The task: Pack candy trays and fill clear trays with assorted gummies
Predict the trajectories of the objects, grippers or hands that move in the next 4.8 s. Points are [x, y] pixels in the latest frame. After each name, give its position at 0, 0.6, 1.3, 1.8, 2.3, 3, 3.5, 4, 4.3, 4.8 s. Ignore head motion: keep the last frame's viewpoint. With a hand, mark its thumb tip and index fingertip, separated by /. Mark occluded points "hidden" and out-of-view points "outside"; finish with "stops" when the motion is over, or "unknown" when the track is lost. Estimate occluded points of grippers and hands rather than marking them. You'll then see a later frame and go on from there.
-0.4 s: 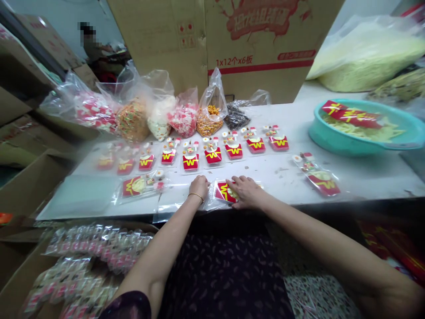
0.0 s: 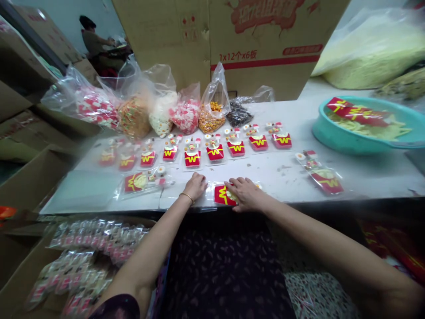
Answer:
red and yellow candy tray: [234, 194] [228, 196] [227, 192] [229, 192] [214, 194] [150, 176] [142, 179] stops
red and yellow candy tray: [321, 175] [321, 175] [321, 175] [321, 175] [321, 175] [321, 175] [317, 174] [314, 174] [323, 177] [296, 183]
clear plastic sleeve: [188, 196] [186, 196] [193, 203] [200, 199] [214, 195] [151, 176] [144, 180] stops
clear plastic sleeve: hidden hidden hidden hidden hidden hidden [79, 193] [101, 208] [191, 193] [198, 192]
left hand: [206, 182]/[206, 181] [204, 181]/[205, 184] [211, 193]/[213, 193] [219, 188]/[220, 191] [240, 182]/[241, 176] [151, 190]/[156, 164] [106, 192]/[106, 190] [123, 199]/[122, 200] [213, 189]/[214, 192] [221, 184]/[220, 186]
right hand: [235, 210]/[225, 184] [231, 211]/[219, 186] [227, 208]/[213, 182] [248, 183]/[250, 190] [239, 188]/[240, 190] [263, 191]/[261, 188] unknown

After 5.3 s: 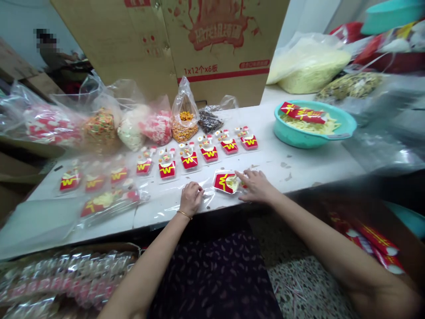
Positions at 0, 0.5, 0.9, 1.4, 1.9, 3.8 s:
red and yellow candy tray: [235, 183] [224, 190] [217, 198] [216, 195] [216, 194] [22, 263]
bagged red and yellow candy tray: [112, 209] [112, 209] [112, 209] [112, 209] [112, 209] [113, 238]
clear plastic sleeve: [177, 204] [173, 202] [172, 203] [168, 205] [189, 200] [93, 233]
left hand: [203, 190]/[203, 192] [197, 186]/[198, 187] [195, 184]/[197, 185] [204, 194]/[205, 195] [215, 191]/[217, 192] [63, 234]/[69, 230]
right hand: [240, 198]/[235, 172] [234, 204]/[225, 180] [232, 210]/[218, 186] [229, 206]/[216, 181] [233, 184]/[234, 187] [92, 221]/[94, 206]

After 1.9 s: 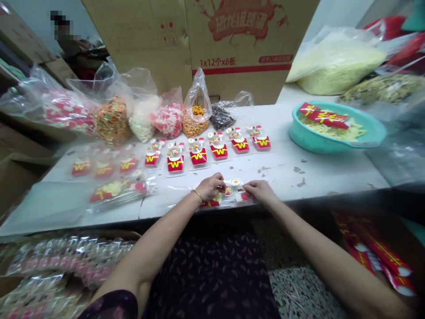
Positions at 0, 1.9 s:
red and yellow candy tray: [226, 194] [100, 218]
bagged red and yellow candy tray: [120, 198] [113, 229]
clear plastic sleeve: [196, 197] [101, 219]
left hand: [222, 189]/[225, 192] [74, 217]/[79, 214]
right hand: [242, 184]/[242, 188] [101, 208]/[103, 193]

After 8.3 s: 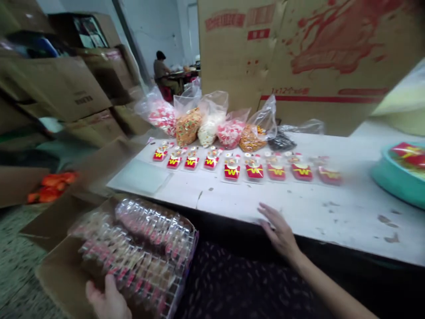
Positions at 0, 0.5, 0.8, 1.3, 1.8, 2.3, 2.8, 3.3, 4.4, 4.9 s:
red and yellow candy tray: [254, 167] [254, 167] [255, 174] [250, 190] [250, 197] [260, 202] [252, 205] [246, 210] [250, 204] [235, 205]
clear plastic sleeve: hidden [143, 178] [144, 178] [200, 193] [201, 193] [206, 195] [205, 199] [204, 196] [216, 206] [235, 205]
left hand: [124, 263]/[108, 254] [155, 183]/[154, 177] [155, 182]/[155, 184] [215, 195]/[215, 197] [220, 197]/[219, 199] [225, 197]/[224, 197] [228, 195]/[228, 191] [225, 190]/[226, 193] [237, 199]/[239, 201] [263, 197]/[267, 198]
right hand: [262, 221]/[256, 208] [259, 183]/[257, 183] [255, 187]/[255, 190] [241, 205]/[240, 202] [260, 208]/[243, 184] [265, 216]/[258, 189] [255, 222]/[250, 195] [252, 227]/[244, 201] [271, 200]/[270, 205] [256, 201]/[256, 208]

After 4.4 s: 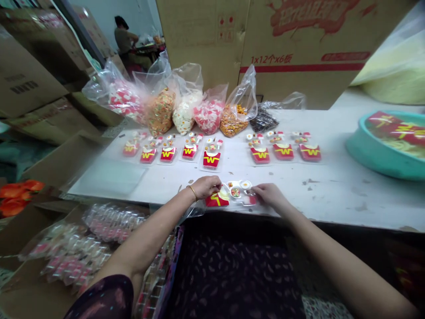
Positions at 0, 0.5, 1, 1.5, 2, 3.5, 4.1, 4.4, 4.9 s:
red and yellow candy tray: [230, 194] [213, 197] [184, 199] [181, 173] stops
red and yellow candy tray: [212, 155] [212, 155] [212, 155] [243, 185] [246, 185] [244, 195] [248, 194] [246, 190] [247, 186]
clear plastic sleeve: [193, 202] [212, 198] [186, 200] [183, 174] stops
clear plastic sleeve: hidden hidden hidden hidden [113, 179] [195, 195] [196, 198] [193, 207] [194, 206]
left hand: [216, 190]/[219, 192] [243, 184]/[247, 184] [198, 214]/[208, 189] [194, 188]/[203, 172] [128, 183]/[128, 181] [217, 181]/[217, 183] [213, 183]/[214, 185] [221, 195]/[219, 189] [215, 190]/[216, 192]
right hand: [250, 186]/[250, 191] [235, 190]/[236, 196] [213, 169]/[213, 167] [225, 197]/[230, 201] [252, 196]/[240, 174] [253, 211]/[246, 186] [256, 208]/[251, 184] [251, 205]/[248, 182] [250, 201]/[248, 178]

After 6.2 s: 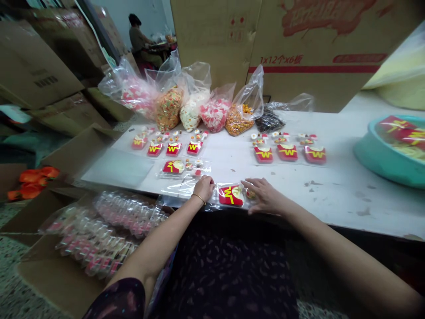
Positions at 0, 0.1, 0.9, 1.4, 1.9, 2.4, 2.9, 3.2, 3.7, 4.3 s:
red and yellow candy tray: [239, 196] [239, 196] [241, 195] [227, 196] [227, 201] [180, 162] [182, 164] stops
red and yellow candy tray: [262, 150] [262, 150] [262, 150] [262, 150] [262, 150] [262, 150] [260, 149] [261, 159] [254, 176] [269, 184]
clear plastic sleeve: [189, 194] [189, 194] [200, 194] [217, 194] [224, 202] [180, 162] [184, 166] stops
clear plastic sleeve: hidden hidden hidden hidden hidden [118, 167] [122, 173] [147, 186] [205, 191] [210, 193]
left hand: [213, 184]/[214, 185] [213, 184]/[214, 186] [231, 194]/[231, 195] [248, 190]/[250, 194] [221, 172]/[222, 166] [133, 173]/[129, 168] [132, 172]/[132, 175] [164, 186]/[163, 190] [223, 193]/[222, 195] [231, 187]/[231, 190]
right hand: [246, 209]/[240, 183] [242, 204]/[237, 187] [235, 199]/[235, 198] [252, 192]/[251, 197] [244, 208]/[238, 185] [193, 177]/[189, 155] [257, 161]/[256, 156] [255, 174]/[254, 176] [260, 190]/[244, 164] [268, 197]/[268, 170]

